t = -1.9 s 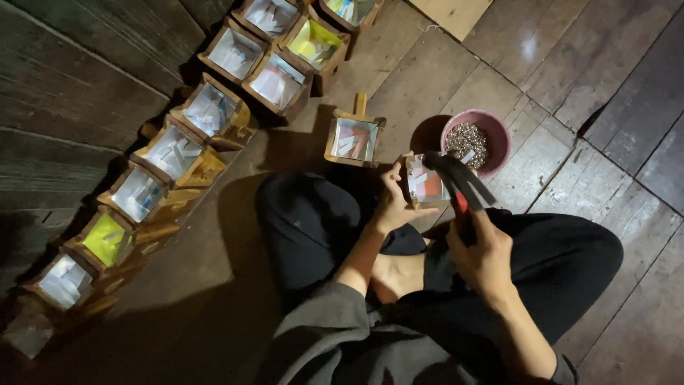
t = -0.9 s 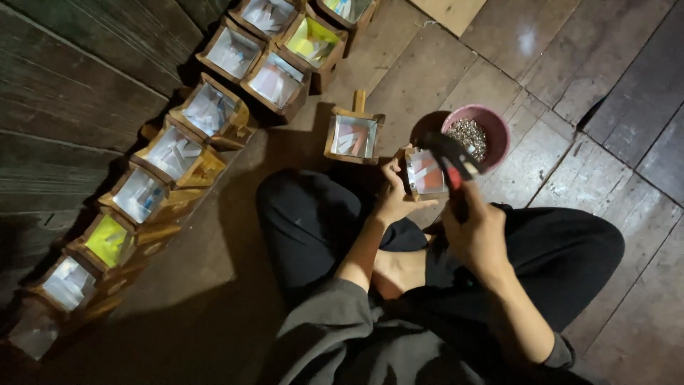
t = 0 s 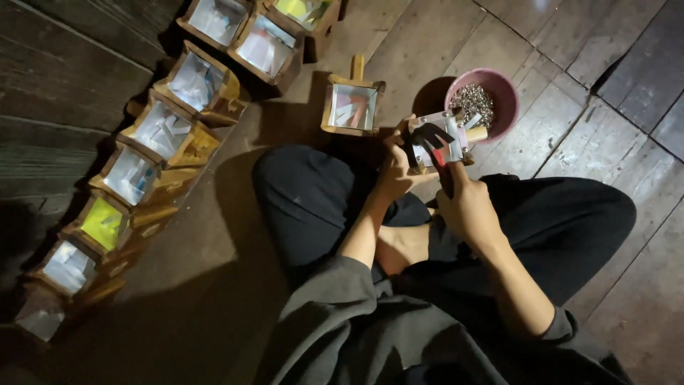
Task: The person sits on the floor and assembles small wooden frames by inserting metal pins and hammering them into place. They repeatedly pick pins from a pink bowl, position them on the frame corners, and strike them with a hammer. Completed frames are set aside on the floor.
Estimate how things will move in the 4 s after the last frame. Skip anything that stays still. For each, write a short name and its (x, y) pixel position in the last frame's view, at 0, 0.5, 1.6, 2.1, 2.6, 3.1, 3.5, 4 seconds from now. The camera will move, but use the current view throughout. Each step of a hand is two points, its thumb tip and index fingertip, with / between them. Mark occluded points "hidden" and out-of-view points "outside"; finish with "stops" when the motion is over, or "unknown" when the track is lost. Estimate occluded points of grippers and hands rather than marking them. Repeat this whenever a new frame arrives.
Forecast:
claw hammer with red and black handle: (438, 156) (438, 159) (470, 220) (453, 191) (442, 204) stops
wooden box frame with handle and metal trim: (438, 141) (438, 141) (447, 137) (461, 128) (446, 141) stops
left hand: (443, 174)/(408, 142) (443, 173)/(410, 139) (435, 169)/(407, 135) (473, 135)/(468, 117) (446, 132)/(448, 124) (475, 182)/(476, 177) (470, 178)/(460, 173) (457, 169)/(448, 170)
right hand: (443, 194)/(447, 173) (439, 195)/(447, 178) (463, 245)/(462, 236) (440, 205)/(447, 202) (429, 217)/(428, 206) (491, 174)/(480, 169) (476, 176)/(474, 169) (472, 166)/(473, 162)

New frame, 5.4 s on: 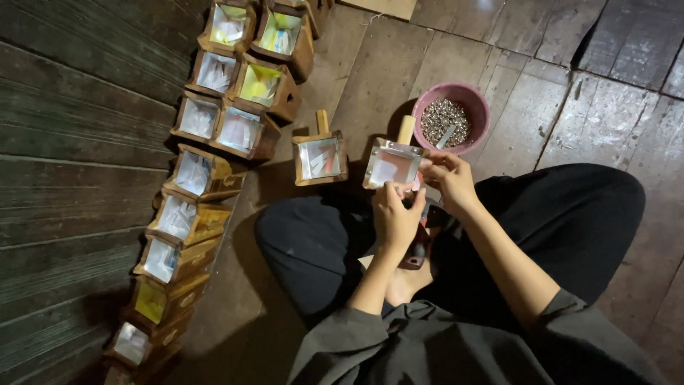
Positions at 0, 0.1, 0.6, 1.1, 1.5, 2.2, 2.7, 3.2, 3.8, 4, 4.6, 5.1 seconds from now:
claw hammer with red and black handle: (422, 229) (422, 229) (422, 229) (422, 229) (422, 229) (422, 229) (432, 213) (501, 158) (453, 175) (456, 168) (453, 175) (469, 164)
left hand: (422, 193)/(408, 193) (422, 194)/(407, 190) (404, 148)/(413, 148) (420, 149)/(417, 146) (418, 148)/(415, 145) (426, 153)/(422, 147) (425, 154)/(426, 148) (424, 158)/(425, 147) (422, 156)/(422, 157) (417, 157)/(420, 158) (421, 154)/(425, 155) (422, 156)/(428, 151)
right hand: (418, 163)/(424, 153) (417, 162)/(423, 151) (420, 165)/(424, 148) (420, 163)/(425, 161) (421, 162)/(423, 162) (440, 179)/(444, 174) (429, 225)/(435, 223) (486, 197)/(500, 153) (454, 209)/(458, 169) (459, 205)/(462, 168) (458, 211)/(459, 174) (470, 203)/(474, 159)

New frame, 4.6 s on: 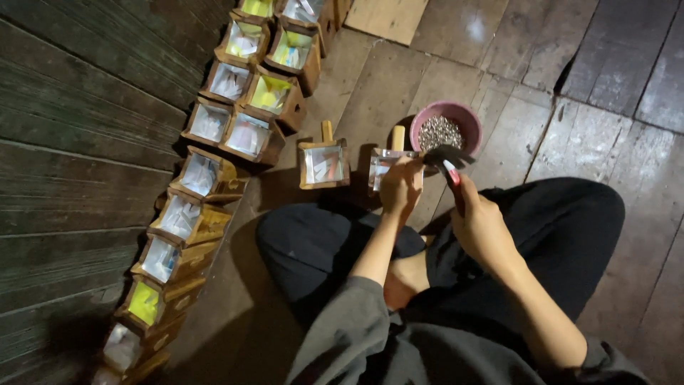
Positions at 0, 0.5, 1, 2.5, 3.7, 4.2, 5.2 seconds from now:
claw hammer with red and black handle: (453, 176) (471, 162) (460, 175) (422, 248) stops
left hand: (421, 162)/(425, 163) (422, 163)/(429, 158) (419, 164)/(424, 163) (412, 175)/(415, 155) (424, 174)/(412, 156) stops
right hand: (457, 212)/(458, 178) (470, 201)/(474, 160) (461, 208)/(462, 180) (425, 158)/(425, 153) (468, 144)/(474, 135) (452, 151)/(456, 146) (433, 154)/(435, 163)

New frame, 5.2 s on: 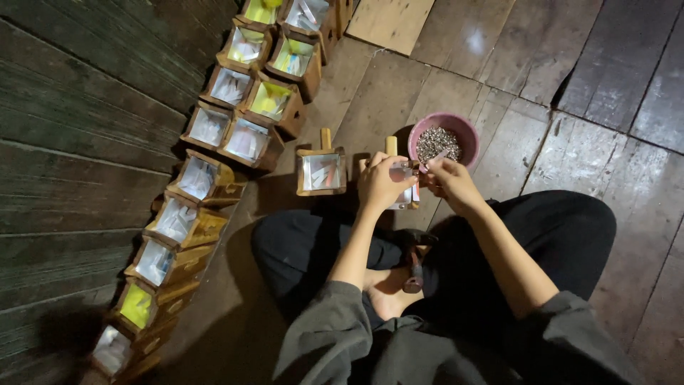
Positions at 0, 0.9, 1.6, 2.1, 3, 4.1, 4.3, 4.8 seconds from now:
claw hammer with red and black handle: (415, 257) (456, 201) (433, 191) (441, 190) (443, 206) (407, 256) stops
left hand: (416, 180)/(406, 162) (416, 186)/(406, 163) (406, 191)/(406, 162) (412, 194)/(405, 163) (410, 195)/(406, 164) (394, 181)/(398, 156) (417, 170)/(420, 170) (358, 181)/(363, 156)
right hand: (428, 162)/(430, 171) (461, 227)/(460, 212) (440, 225)/(443, 193) (446, 223)/(449, 187) (447, 236)/(454, 205) (407, 253)/(410, 249) (427, 226)/(439, 208) (387, 232)/(398, 224)

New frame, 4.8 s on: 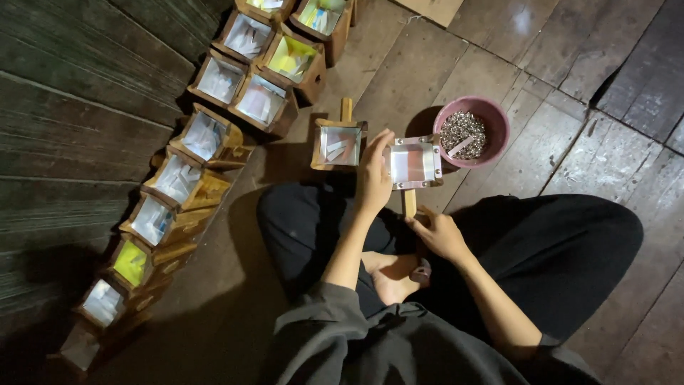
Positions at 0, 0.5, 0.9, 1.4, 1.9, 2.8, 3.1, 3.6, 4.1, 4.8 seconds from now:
left hand: (381, 160)/(392, 134) (391, 168)/(405, 153) (394, 167)/(404, 156) (388, 165)/(393, 150) (402, 170)/(392, 151) (406, 170)/(391, 160) (404, 170)/(390, 161) (397, 172)/(387, 162) (391, 164)/(391, 165) (393, 161)/(391, 164)
right hand: (405, 217)/(414, 210) (434, 216)/(441, 211) (427, 220)/(435, 218) (425, 224)/(434, 219) (428, 223)/(432, 212) (397, 158)/(399, 152) (395, 159)/(394, 158) (394, 164)/(388, 170) (394, 166)/(390, 166) (408, 258)/(431, 253)

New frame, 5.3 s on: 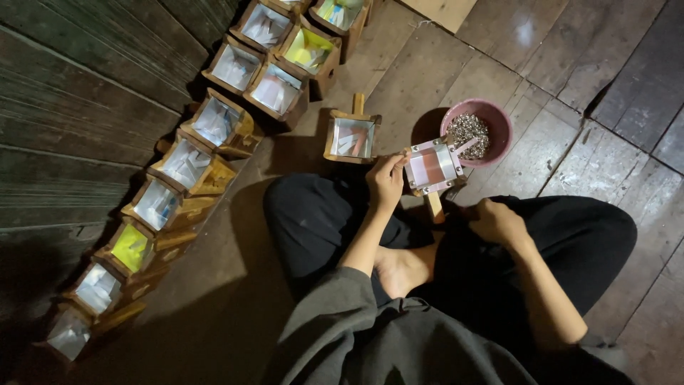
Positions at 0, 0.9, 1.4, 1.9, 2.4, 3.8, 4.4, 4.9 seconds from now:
claw hammer with red and black handle: (470, 214) (435, 171) (443, 170) (439, 171) (452, 172) (470, 224) (462, 232) (462, 232)
left hand: (407, 155)/(406, 157) (406, 157)/(408, 159) (407, 155)/(411, 160) (406, 157)/(410, 163) (410, 157)/(410, 160) (420, 162)/(413, 142) (420, 160)/(417, 148) (422, 158)/(417, 164)
right hand: (468, 223)/(482, 214) (436, 203)/(441, 178) (449, 207)/(450, 175) (441, 210)/(445, 189) (455, 210)/(458, 181) (457, 232)/(454, 233) (480, 161)/(484, 155) (479, 156)/(479, 158)

